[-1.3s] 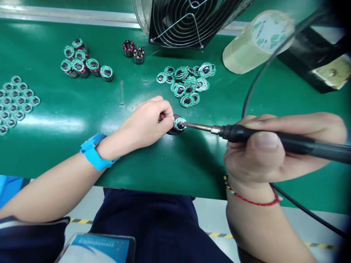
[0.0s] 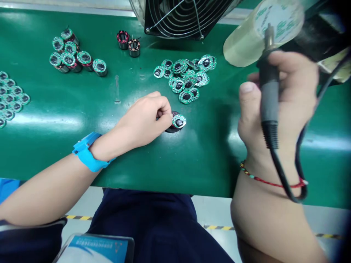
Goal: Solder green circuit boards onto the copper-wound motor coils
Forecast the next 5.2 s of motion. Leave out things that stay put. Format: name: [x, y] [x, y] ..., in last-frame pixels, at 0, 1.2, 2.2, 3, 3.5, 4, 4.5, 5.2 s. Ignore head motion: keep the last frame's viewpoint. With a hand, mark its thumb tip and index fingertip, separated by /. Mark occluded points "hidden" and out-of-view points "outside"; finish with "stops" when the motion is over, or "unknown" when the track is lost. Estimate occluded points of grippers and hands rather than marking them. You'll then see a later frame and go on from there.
soldering iron: [269, 91] [223, 118] [226, 118] [249, 119] [266, 123] [258, 117] [211, 117] [227, 118]
round green circuit board: [179, 121] [190, 118] [186, 122] hidden hidden [110, 65] stops
copper-wound motor coil: [172, 121] [171, 118] [184, 126] hidden hidden [112, 71] stops
copper-wound motor coil: [123, 39] [123, 39] [123, 39] [123, 39] [116, 24] [208, 120] [189, 123] [195, 114]
left hand: [164, 116]/[165, 123] [174, 122]/[171, 121] [184, 115]/[196, 116] [108, 60]/[102, 38] [122, 40]/[122, 27] [194, 131]/[196, 110] [182, 118]/[165, 132] [170, 111]/[159, 123]
right hand: [256, 89]/[280, 48] [187, 130]/[203, 103] [183, 130]/[190, 114] [201, 125]/[229, 91] [217, 123]/[248, 93] [196, 132]/[240, 93] [182, 131]/[186, 105] [184, 125]/[211, 95]

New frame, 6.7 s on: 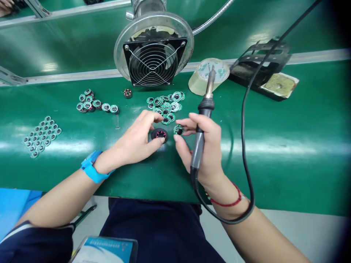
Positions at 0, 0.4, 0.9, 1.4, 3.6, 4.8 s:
soldering iron: [201, 131] [184, 132] [178, 135] [176, 132] hidden [178, 147]
round green circuit board: [178, 130] [166, 134] [160, 136] [160, 135] [164, 137] [160, 137]
left hand: [161, 139]/[165, 125] [161, 140]/[159, 137] [152, 136]/[153, 139] [158, 136]/[159, 138] [154, 136]/[156, 138] [158, 137]/[158, 140]
right hand: [175, 139]/[189, 115] [167, 142]/[169, 119] [164, 142]/[163, 122] [163, 138]/[161, 122] unknown

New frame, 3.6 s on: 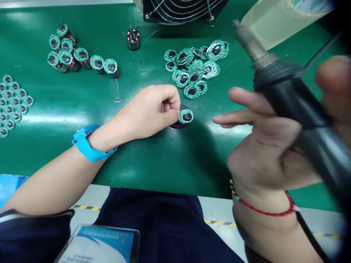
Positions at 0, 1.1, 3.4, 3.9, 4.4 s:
soldering iron: hidden [224, 137] hidden [215, 128] [217, 131]
left hand: [168, 114]/[173, 117] [177, 117]/[177, 121] [168, 111]/[169, 116] [170, 113]/[173, 117] [168, 112]/[178, 124]

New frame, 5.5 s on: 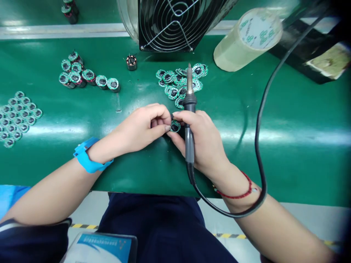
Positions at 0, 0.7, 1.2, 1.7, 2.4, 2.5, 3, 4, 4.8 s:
soldering iron: [189, 124] [196, 142] [259, 128] [246, 138] [241, 138] [241, 138] [248, 124] [208, 130] [208, 139]
copper-wound motor coil: [171, 127] [169, 125] [167, 123] [169, 124] [170, 123] [170, 123] [170, 123] [166, 121] [177, 131]
round green circuit board: [175, 126] [172, 126] [173, 125] [174, 126] [175, 126] [175, 126] [175, 126] [183, 124] [179, 129]
left hand: [163, 125]/[166, 129] [163, 124]/[164, 128] [159, 124]/[161, 128] [160, 123]/[162, 129] [159, 123]/[161, 129] [159, 123]/[161, 129] [159, 124]/[161, 128] [172, 126]/[172, 123] [181, 122]/[195, 125]
right hand: [168, 131]/[171, 117] [178, 133]/[171, 121] [225, 129]/[235, 103] [236, 137]/[220, 127] [233, 136]/[217, 124] [230, 135]/[214, 124] [222, 128]/[235, 98] [181, 133]/[190, 115] [178, 137]/[182, 123]

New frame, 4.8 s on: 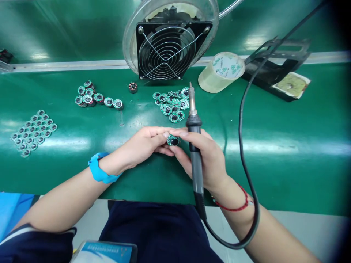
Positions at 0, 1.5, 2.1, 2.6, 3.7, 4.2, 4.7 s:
soldering iron: [195, 148] [198, 148] [212, 143] [215, 143] hidden hidden [221, 132]
bunch of bare motor coils: hidden hidden hidden hidden [91, 45] [100, 46] [129, 86]
left hand: [174, 135]/[186, 137] [170, 144]/[173, 138] [176, 145]/[180, 138] [177, 143]/[179, 136] [95, 53]/[86, 38] [106, 48]/[104, 46] [102, 71]/[104, 63]
right hand: [173, 147]/[174, 135] [182, 143]/[179, 135] [186, 137]/[192, 128] [187, 137]/[195, 121] unknown

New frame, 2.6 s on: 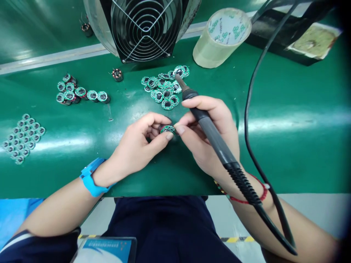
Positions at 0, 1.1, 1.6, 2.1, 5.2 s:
soldering iron: [210, 130] hidden hidden [218, 115] hidden
bunch of bare motor coils: hidden [65, 34] [75, 34] [114, 76] [114, 76]
left hand: [168, 134]/[170, 126] [71, 43]/[57, 27] [82, 35]/[80, 33] [77, 62]/[80, 53] [79, 67]/[80, 66]

